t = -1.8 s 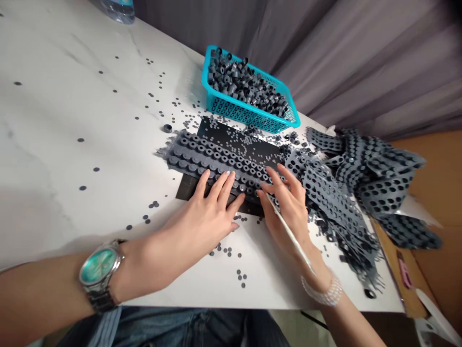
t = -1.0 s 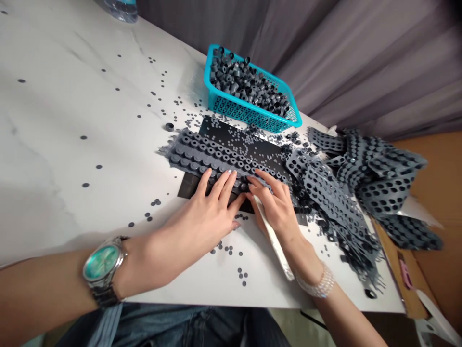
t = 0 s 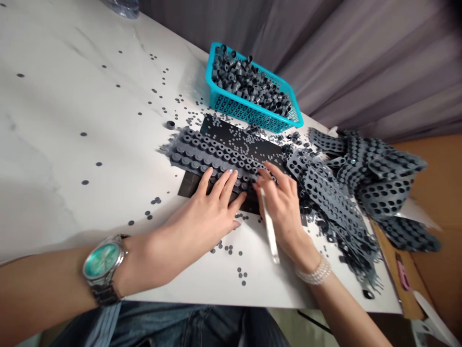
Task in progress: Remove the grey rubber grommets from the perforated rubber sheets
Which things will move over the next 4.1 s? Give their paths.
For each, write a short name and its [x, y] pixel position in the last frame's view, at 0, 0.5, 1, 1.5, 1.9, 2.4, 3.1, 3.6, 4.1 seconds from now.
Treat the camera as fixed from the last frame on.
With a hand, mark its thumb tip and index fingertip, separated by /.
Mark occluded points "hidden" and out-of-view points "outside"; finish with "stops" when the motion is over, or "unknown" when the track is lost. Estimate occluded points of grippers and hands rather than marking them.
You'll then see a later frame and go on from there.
white pen-like tool: [269, 227] [288, 251] [274, 256] [288, 232] [280, 237] [260, 226] [282, 250] [263, 250] [265, 250]
left hand: [233, 222]/[244, 191] [232, 220]/[243, 190] [230, 222]/[242, 194] [232, 223]/[245, 191] [233, 223]/[241, 191] [232, 222]/[241, 191] [232, 222]/[238, 189] [227, 220]/[230, 189] [230, 220]/[232, 192]
right hand: [262, 186]/[254, 183] [255, 204]/[252, 204] [251, 207]/[245, 206] [269, 191]/[265, 184] [250, 193]/[247, 192] [246, 188]/[238, 188] [249, 201]/[245, 200] [246, 203]/[236, 203] [244, 205]/[238, 204]

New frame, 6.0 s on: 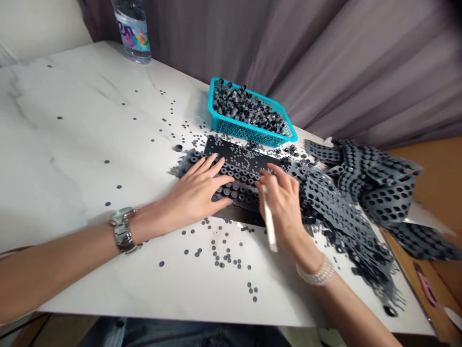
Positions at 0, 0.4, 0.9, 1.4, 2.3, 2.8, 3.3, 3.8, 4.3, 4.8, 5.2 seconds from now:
white pen-like tool: [269, 219] [268, 246] [254, 232] [283, 246] [292, 224] [275, 260] [268, 224] [265, 245] [248, 240] [271, 255] [256, 259]
right hand: [261, 187]/[254, 184] [239, 204]/[238, 205] [247, 191]/[240, 192] [253, 203]/[251, 203] [270, 188]/[265, 184] [243, 213]/[238, 213] [269, 196]/[257, 193] [237, 203]/[232, 204] [238, 196]/[231, 200] [240, 208]/[236, 209] [233, 211]/[229, 211]

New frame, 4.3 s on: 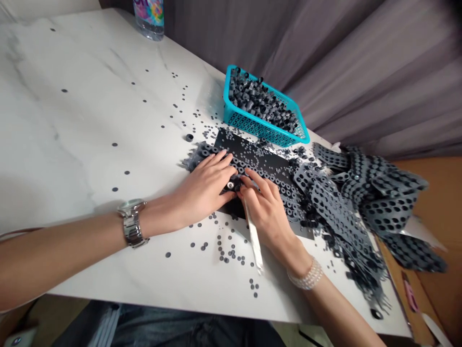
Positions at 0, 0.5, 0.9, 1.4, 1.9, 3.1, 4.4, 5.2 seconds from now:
white pen-like tool: [253, 237] [277, 254] [261, 257] [287, 229] [259, 235] [261, 236] [281, 245] [245, 235]
left hand: [232, 188]/[235, 174] [230, 189]/[236, 175] [230, 188]/[235, 173] [230, 188]/[235, 173] [225, 186]/[235, 172] [227, 187]/[236, 172] [226, 185]/[232, 174] [221, 184]/[231, 169]
right hand: [246, 193]/[239, 196] [248, 205]/[244, 206] [241, 207]/[236, 207] [266, 191]/[263, 186] [235, 193]/[232, 195] [235, 194]/[231, 193] [250, 198]/[246, 197] [248, 195]/[238, 193]

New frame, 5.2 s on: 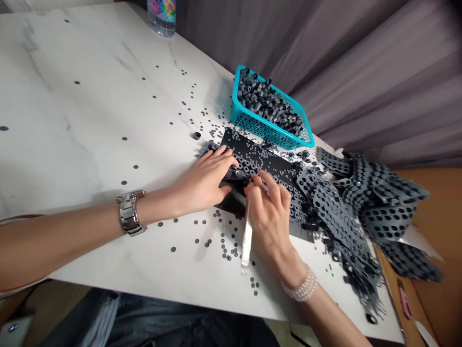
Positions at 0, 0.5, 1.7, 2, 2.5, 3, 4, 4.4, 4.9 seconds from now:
white pen-like tool: [248, 234] [300, 243] [266, 262] [257, 259] [296, 248] [266, 249] [272, 263] [270, 237] [275, 255]
grey rubber grommet sheet: [248, 177] [250, 180] [258, 180] [257, 180] stops
left hand: [226, 183]/[236, 169] [220, 180]/[239, 172] [241, 214]/[244, 200] [238, 215]/[245, 199] [237, 217]/[247, 195] [230, 215]/[236, 198] [223, 215]/[237, 198] [225, 218]/[240, 199] [226, 220]/[233, 197]
right hand: [252, 195]/[242, 193] [281, 206]/[282, 207] [255, 212]/[249, 208] [256, 212]/[245, 207] [276, 201]/[274, 197] [248, 201]/[243, 202] [250, 211]/[246, 211] [275, 197]/[264, 193] [248, 204]/[243, 204]

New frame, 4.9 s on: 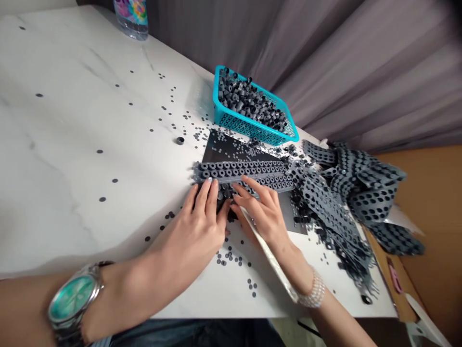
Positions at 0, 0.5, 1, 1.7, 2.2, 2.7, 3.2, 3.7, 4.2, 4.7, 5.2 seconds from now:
white pen-like tool: [269, 254] [257, 254] [243, 240] [269, 266] [278, 214] [267, 259] [256, 257] [268, 216] [261, 270] [275, 228] [258, 256]
left hand: [219, 224]/[224, 199] [219, 223]/[221, 201] [218, 223]/[223, 199] [218, 224]/[223, 200] [216, 225]/[225, 201] [211, 228]/[217, 202] [212, 229]/[212, 206] [214, 229]/[221, 201] [206, 230]/[213, 206] [211, 229]/[222, 203] [210, 229]/[212, 209]
right hand: [238, 205]/[233, 206] [230, 204]/[226, 206] [244, 191]/[232, 193] [235, 213]/[233, 215] [267, 185]/[258, 181] [232, 207]/[227, 209] [226, 206]/[221, 207] [255, 182]/[246, 177] [228, 216]/[225, 218] [255, 187]/[249, 182] [220, 208]/[215, 211]

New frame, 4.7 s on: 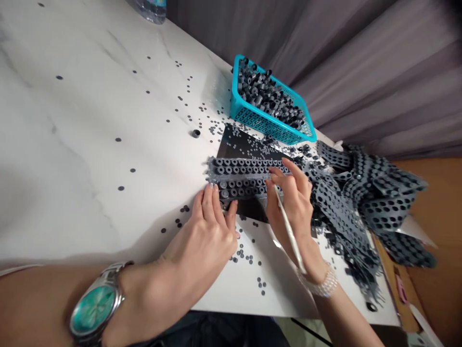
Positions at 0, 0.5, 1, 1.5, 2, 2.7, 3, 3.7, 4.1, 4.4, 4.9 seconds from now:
white pen-like tool: [289, 229] [272, 256] [246, 238] [278, 269] [256, 262] [357, 221] [352, 200] [377, 202] [369, 190] [326, 183] [309, 182]
grey rubber grommet sheet: [258, 177] [258, 176] [257, 175] [258, 176] [257, 176] [264, 175] [265, 173] [267, 168] [211, 153] [222, 156] [219, 156]
left hand: [221, 224]/[234, 200] [221, 224]/[223, 204] [223, 225]/[228, 199] [220, 226]/[220, 205] [221, 226]/[225, 201] [218, 189]/[227, 175] [219, 169]/[210, 172] [229, 157]/[225, 152] [175, 104]/[176, 96] [265, 167]/[261, 168] [266, 177]/[264, 181]
right hand: [270, 186]/[264, 181] [234, 205]/[228, 207] [242, 187]/[232, 188] [238, 215]/[232, 217] [239, 204]/[230, 203] [353, 195]/[339, 195] [348, 182]/[334, 186] [365, 182]/[347, 192] [339, 175]/[327, 182] [299, 173]/[293, 182] [287, 176]/[285, 183]

